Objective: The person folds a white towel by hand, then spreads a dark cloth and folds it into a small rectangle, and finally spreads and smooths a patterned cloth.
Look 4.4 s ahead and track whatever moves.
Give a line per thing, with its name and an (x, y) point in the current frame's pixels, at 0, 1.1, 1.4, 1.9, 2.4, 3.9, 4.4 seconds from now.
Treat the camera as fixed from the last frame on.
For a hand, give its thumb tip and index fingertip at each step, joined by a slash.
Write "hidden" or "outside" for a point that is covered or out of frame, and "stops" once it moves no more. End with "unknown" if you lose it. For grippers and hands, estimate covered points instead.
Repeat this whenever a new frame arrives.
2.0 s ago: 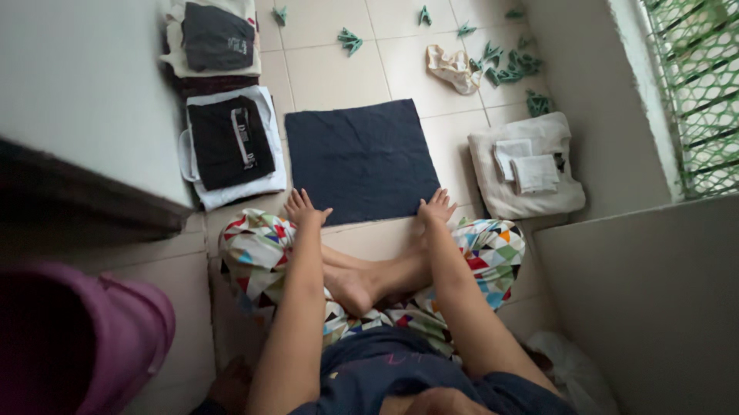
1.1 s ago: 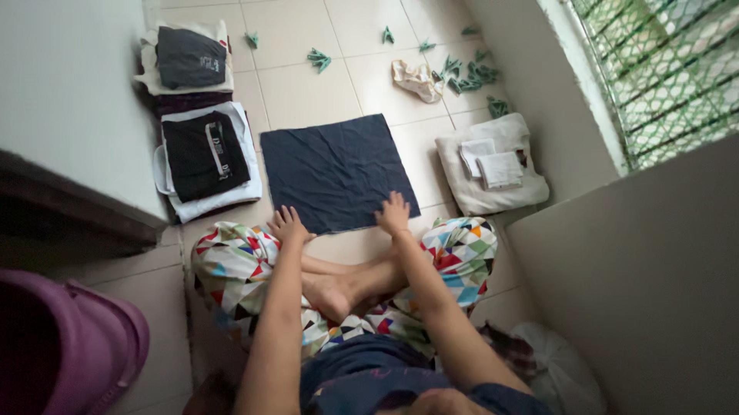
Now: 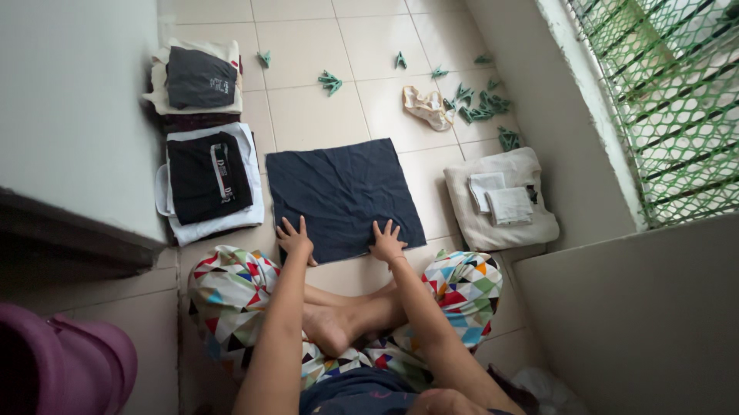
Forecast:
dark navy cloth: (343, 199) (343, 197) (343, 197) (343, 197) (343, 197) (346, 184) (339, 198)
left hand: (316, 267)/(299, 212) (309, 193)/(292, 175) (316, 171)/(297, 157) (334, 164)/(326, 146) (297, 150)/(281, 135) (287, 126)/(288, 125) (276, 179)/(277, 182)
right hand: (367, 246)/(372, 217) (376, 190)/(387, 172) (372, 170)/(381, 153) (353, 159)/(361, 141) (379, 147)/(395, 133) (388, 133)/(388, 129) (394, 194)/(392, 189)

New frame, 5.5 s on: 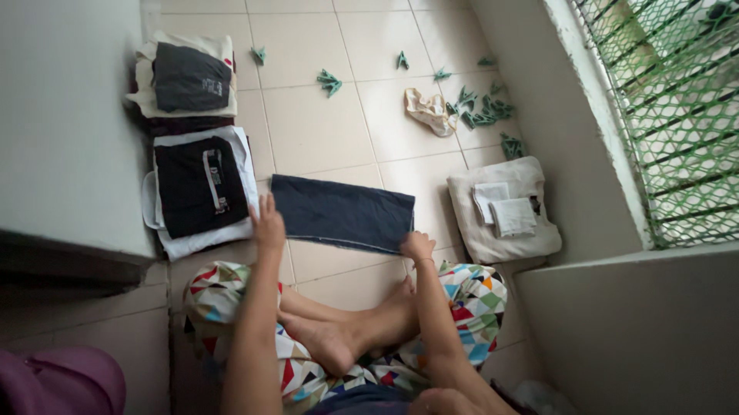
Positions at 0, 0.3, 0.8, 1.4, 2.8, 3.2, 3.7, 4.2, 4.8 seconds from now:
left hand: (278, 214)/(275, 209) (351, 206)/(350, 188) (304, 193)/(289, 173) (301, 194)/(286, 176) (291, 193)/(271, 178) (307, 191)/(289, 174) (327, 194)/(317, 174) (294, 191)/(273, 176) (325, 191)/(315, 173)
right hand: (403, 241)/(404, 241) (359, 207)/(359, 189) (372, 204)/(386, 186) (375, 204)/(388, 187) (394, 199)/(414, 188) (385, 199)/(403, 185) (361, 199)/(372, 181) (396, 198)/(418, 185) (361, 198)/(372, 180)

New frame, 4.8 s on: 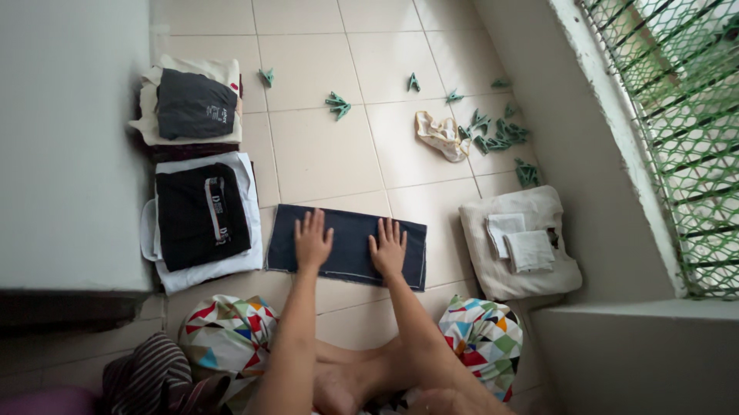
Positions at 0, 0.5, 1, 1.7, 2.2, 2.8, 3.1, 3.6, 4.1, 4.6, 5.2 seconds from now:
left hand: (332, 228)/(321, 208) (322, 214)/(306, 195) (318, 203)/(300, 185) (315, 200)/(298, 182) (315, 201)/(298, 183) (314, 200)/(297, 183) (314, 200)/(297, 182) (314, 202)/(296, 184) (314, 203)/(295, 183) (316, 198)/(295, 181) (304, 218)/(293, 197)
right hand: (369, 235)/(381, 215) (368, 226)/(381, 207) (365, 203)/(380, 185) (363, 199)/(377, 180) (363, 198)/(378, 179) (363, 193)/(377, 175) (363, 193)/(377, 175) (363, 196)/(376, 179) (363, 195)/(384, 179) (359, 197)/(373, 180) (378, 217)/(394, 198)

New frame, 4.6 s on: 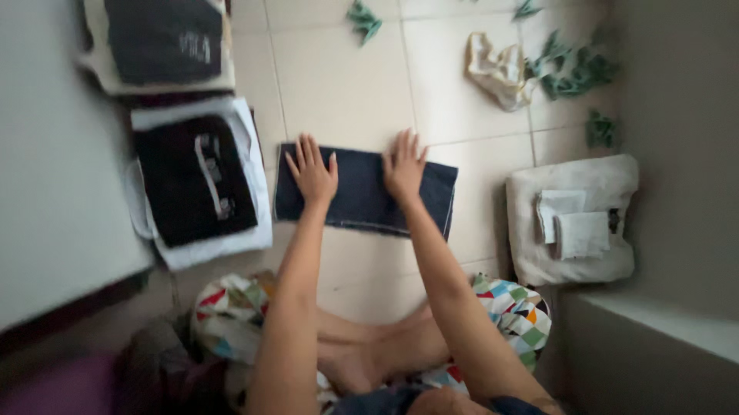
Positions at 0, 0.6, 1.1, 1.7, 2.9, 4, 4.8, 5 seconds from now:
dark navy cloth: (363, 190) (363, 190) (363, 190) (363, 190) (376, 201) (370, 203) stops
left hand: (333, 153)/(308, 132) (318, 177)/(306, 152) (312, 177)/(295, 154) (311, 175)/(295, 152) (297, 206)/(299, 203) (382, 204)/(378, 183) (311, 202)/(296, 181) (309, 197)/(290, 178)
right hand: (384, 153)/(403, 132) (405, 179)/(425, 157) (423, 178)/(447, 161) (426, 167)/(448, 149) (453, 213)/(452, 204) (379, 205)/(383, 182) (421, 206)/(444, 188) (438, 204)/(461, 189)

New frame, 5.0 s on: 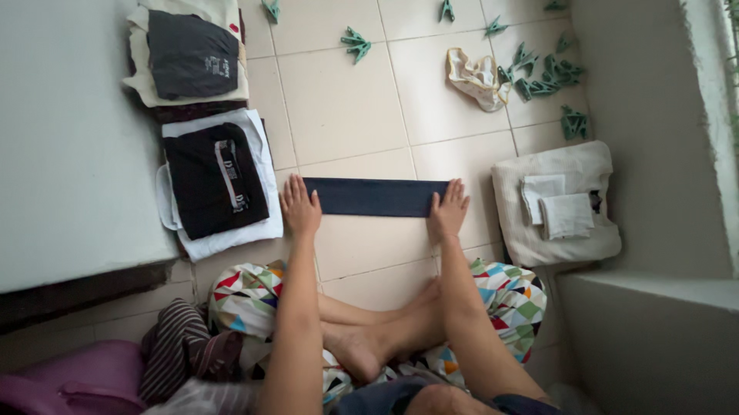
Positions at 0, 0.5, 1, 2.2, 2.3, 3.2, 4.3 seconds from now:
left hand: (316, 191)/(298, 174) (337, 184)/(326, 169) (342, 194)/(330, 173) (316, 191)/(298, 170) stops
right hand: (435, 191)/(455, 176) (410, 191)/(415, 171) (386, 193)/(395, 171) (385, 188)/(395, 164) (385, 187)/(395, 163) (379, 196)/(392, 177) (422, 185)/(438, 167)

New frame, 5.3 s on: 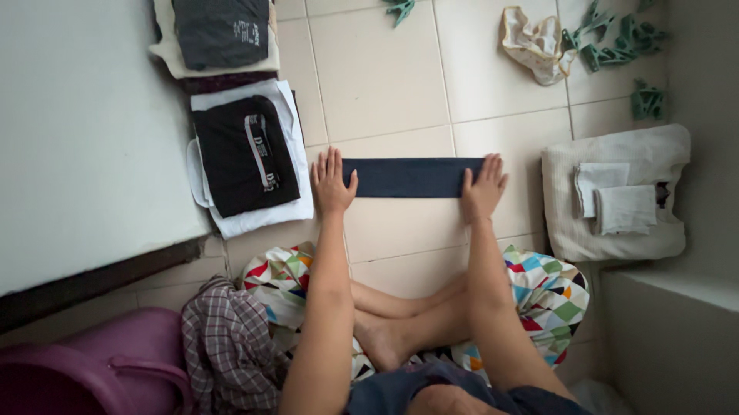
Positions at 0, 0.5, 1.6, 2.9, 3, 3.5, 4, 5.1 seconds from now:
left hand: (353, 171)/(336, 149) (354, 170)/(337, 146) (343, 198)/(345, 193) (370, 193)/(342, 163) stops
right hand: (467, 169)/(492, 152) (410, 176)/(427, 155) (502, 196)/(506, 178) (392, 194)/(397, 169) (402, 191)/(410, 166) (461, 174)/(485, 156) (394, 192)/(400, 166) (393, 185)/(401, 162)

